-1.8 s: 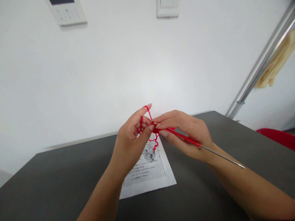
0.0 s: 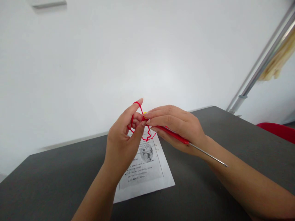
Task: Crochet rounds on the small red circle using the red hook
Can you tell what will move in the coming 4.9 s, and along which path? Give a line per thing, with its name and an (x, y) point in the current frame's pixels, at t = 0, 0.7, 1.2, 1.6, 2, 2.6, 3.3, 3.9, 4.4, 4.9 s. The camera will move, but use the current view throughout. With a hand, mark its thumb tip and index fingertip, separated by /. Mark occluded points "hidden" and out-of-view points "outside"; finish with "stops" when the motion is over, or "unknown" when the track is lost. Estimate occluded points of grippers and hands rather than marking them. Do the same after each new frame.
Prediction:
red-handled crochet hook: (177, 137) (144, 111) (128, 99) (129, 101) (130, 99) (134, 102) (134, 103) (136, 104) (164, 132) (180, 139)
small red crochet circle with yellow marker: (145, 122) (115, 120) (103, 116) (103, 116) (103, 115) (107, 117) (109, 117) (109, 117) (132, 125) (141, 132)
printed pattern sheet: (142, 165) (142, 165) (141, 159) (141, 156) (147, 172) (151, 181) stops
left hand: (147, 122)/(143, 100) (119, 109)/(117, 103) (102, 104)/(102, 101) (103, 108)/(103, 101) (104, 104)/(104, 99) (107, 106)/(107, 101) (109, 105)/(110, 102) (110, 106)/(110, 101) (135, 112)/(135, 106) (148, 118)/(144, 110)
right hand: (153, 130)/(145, 131) (160, 122)/(150, 118) (151, 141)/(151, 134) (148, 139)/(148, 134) (167, 154)/(159, 158) (165, 149)/(150, 152) (162, 147)/(150, 152) (160, 147)/(151, 151) (151, 142)/(144, 120) (149, 131)/(145, 130)

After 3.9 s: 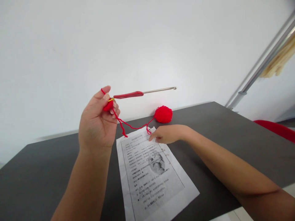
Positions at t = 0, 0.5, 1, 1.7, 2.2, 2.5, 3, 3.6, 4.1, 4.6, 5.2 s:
red-handled crochet hook: (136, 94) (167, 120) (182, 128) (183, 130) (183, 132) (185, 130) (186, 130) (185, 135) stops
small red crochet circle with yellow marker: (108, 106) (133, 115) (142, 120) (143, 121) (144, 120) (146, 117) (148, 118) stops
left hand: (109, 94)/(109, 89) (136, 102)/(136, 95) (150, 107)/(146, 99) (150, 106)/(148, 99) (149, 105)/(148, 97) (149, 112)/(148, 95) (151, 115)/(150, 94) stops
right hand: (158, 140)/(149, 143) (153, 129)/(146, 109) (151, 119)/(146, 119) (150, 124)/(145, 121) (150, 124)/(145, 120) (155, 119)/(150, 120) (155, 121)/(150, 121) (156, 126)/(150, 124) (156, 124)/(152, 123) stops

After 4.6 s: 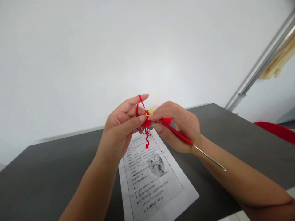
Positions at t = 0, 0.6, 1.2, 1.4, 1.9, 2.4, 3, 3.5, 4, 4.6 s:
red-handled crochet hook: (182, 137) (182, 138) (182, 138) (182, 138) (182, 138) (182, 132) (185, 131) (189, 129) (190, 126) (191, 130)
right hand: (154, 126)/(148, 126) (153, 126)/(149, 125) (153, 126)/(148, 128) (154, 126)/(148, 125) (153, 126)/(149, 124) (154, 123)/(150, 120) (156, 124)/(148, 118) (159, 126)/(151, 125) (160, 123)/(153, 121) (158, 125)/(151, 124)

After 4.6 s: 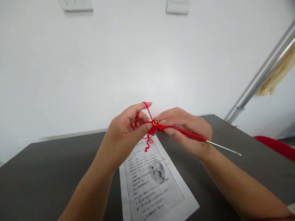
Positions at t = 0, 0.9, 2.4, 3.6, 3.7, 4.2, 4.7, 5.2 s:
red-handled crochet hook: (192, 136) (191, 129) (206, 128) (209, 134) (210, 136) (215, 144) (215, 132) (202, 142)
right hand: (164, 130)/(159, 128) (163, 128)/(161, 126) (173, 127)/(166, 131) (177, 131)/(168, 137) (178, 131)/(168, 137) (177, 133)/(169, 140) (180, 129)/(171, 133) (174, 136)/(165, 136)

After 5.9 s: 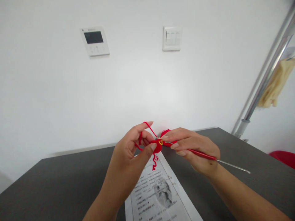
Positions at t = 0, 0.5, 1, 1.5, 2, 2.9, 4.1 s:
red-handled crochet hook: (202, 155) (208, 153) (211, 158) (208, 154) (203, 155) (201, 164) (214, 158)
small red crochet circle with yellow marker: (158, 146) (158, 146) (158, 144) (156, 140) (156, 141) (157, 143) (158, 145)
left hand: (155, 141)/(152, 123) (154, 142)/(154, 126) (152, 141)/(154, 126) (149, 142)/(161, 137) (156, 145)/(167, 145) (154, 137)/(149, 121) (156, 139)/(150, 124)
right hand: (176, 152)/(170, 152) (183, 151)/(177, 158) (179, 149)/(174, 157) (174, 150)/(169, 153) (172, 149)/(166, 152) (174, 154)/(166, 153) (181, 151)/(174, 157)

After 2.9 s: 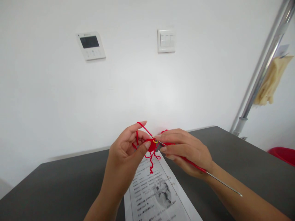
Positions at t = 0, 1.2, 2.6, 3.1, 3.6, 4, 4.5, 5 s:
red-handled crochet hook: (194, 165) (206, 158) (203, 169) (200, 186) (203, 174) (195, 171) (181, 170) (181, 160)
small red crochet circle with yellow marker: (153, 145) (153, 146) (151, 143) (152, 143) (157, 147) (155, 144) (155, 142) (146, 135)
left hand: (150, 139)/(145, 123) (152, 141)/(146, 126) (146, 141)/(143, 131) (148, 145)/(148, 143) (148, 151)/(151, 145) (151, 138)/(144, 127) (155, 137)/(144, 129) (140, 135)/(139, 125)
right hand: (168, 155)/(161, 154) (175, 152)/(169, 158) (168, 154)/(161, 157) (169, 163)/(160, 163) (172, 162)/(166, 160) (166, 156)/(162, 152) (162, 148)/(156, 140) (160, 149)/(155, 148)

